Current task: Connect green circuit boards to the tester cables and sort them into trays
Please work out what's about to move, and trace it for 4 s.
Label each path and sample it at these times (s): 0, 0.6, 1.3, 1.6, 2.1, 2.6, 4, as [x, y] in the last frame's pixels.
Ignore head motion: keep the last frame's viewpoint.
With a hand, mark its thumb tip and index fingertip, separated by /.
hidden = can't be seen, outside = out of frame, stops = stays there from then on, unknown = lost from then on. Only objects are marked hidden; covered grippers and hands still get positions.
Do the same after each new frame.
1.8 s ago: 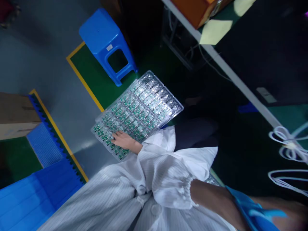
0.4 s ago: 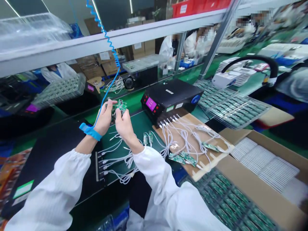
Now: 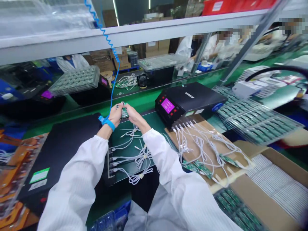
bunch of green circuit boards: [124, 112] [124, 118] [115, 128] [116, 130] stops
left hand: [122, 102]/[123, 104] [115, 108]/[118, 109] [111, 122]/[109, 125] [111, 124]/[108, 125] [112, 126]/[108, 127] [112, 126]/[108, 127] [119, 126]/[119, 129]

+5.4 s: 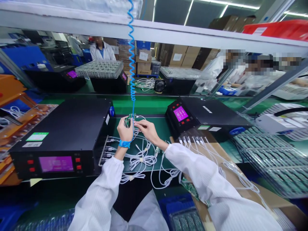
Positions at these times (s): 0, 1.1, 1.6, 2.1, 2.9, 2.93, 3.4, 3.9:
bunch of green circuit boards: [129, 121] [132, 121] [132, 120] [133, 120] [134, 132] stops
white tester cable: [140, 128] [140, 127] [140, 126] [140, 126] [142, 118] [142, 118] [145, 121] [144, 121]
left hand: [132, 118]/[130, 118] [134, 121]/[134, 121] [133, 121]/[133, 121] [134, 121]/[135, 120] [138, 120]/[135, 123] [138, 120]/[135, 123] [136, 122]/[134, 122] [133, 121]/[132, 122]
right hand: [135, 124]/[133, 124] [135, 121]/[134, 122] [134, 121]/[133, 122] [134, 120]/[134, 121] [137, 123]/[136, 124] [136, 124]/[136, 125] [143, 117]/[141, 116] [141, 116]/[140, 117]

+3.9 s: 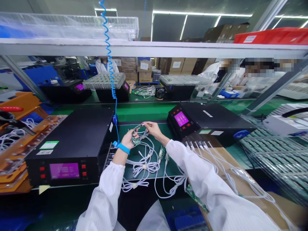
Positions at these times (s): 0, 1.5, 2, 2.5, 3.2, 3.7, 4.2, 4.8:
bunch of green circuit boards: [135, 139] [126, 141] [127, 130] [126, 130] [127, 132] [128, 132] [129, 131] [130, 129]
white tester cable: hidden [136, 140] [140, 126] [139, 127] [141, 128] [142, 128] stops
left hand: [135, 128]/[134, 129] [126, 135]/[127, 130] [128, 126]/[125, 127] [127, 125]/[124, 126] [130, 125]/[125, 127] [128, 124]/[127, 127] [131, 124]/[129, 125] [131, 123]/[129, 124]
right hand: [143, 123]/[142, 123] [131, 135]/[131, 135] [138, 125]/[137, 124] [137, 125]/[135, 126] [137, 127]/[136, 128] [141, 123]/[139, 123] [142, 123]/[143, 121] [146, 129]/[142, 125]

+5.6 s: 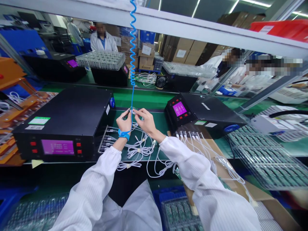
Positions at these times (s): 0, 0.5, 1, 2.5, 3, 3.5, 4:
bunch of green circuit boards: [128, 116] [127, 116] [128, 116] [127, 115] [129, 115] [128, 114] [126, 136]
left hand: [132, 111]/[130, 109] [131, 111]/[130, 109] [131, 112]/[130, 109] [132, 111]/[131, 109] [133, 111]/[133, 109] [133, 108]/[133, 107] [128, 124]/[126, 120]
right hand: [135, 114]/[130, 110] [132, 114]/[130, 113] [132, 113]/[131, 112] [133, 113]/[131, 111] [132, 112]/[131, 111] [138, 108]/[135, 106] [133, 109]/[130, 109]

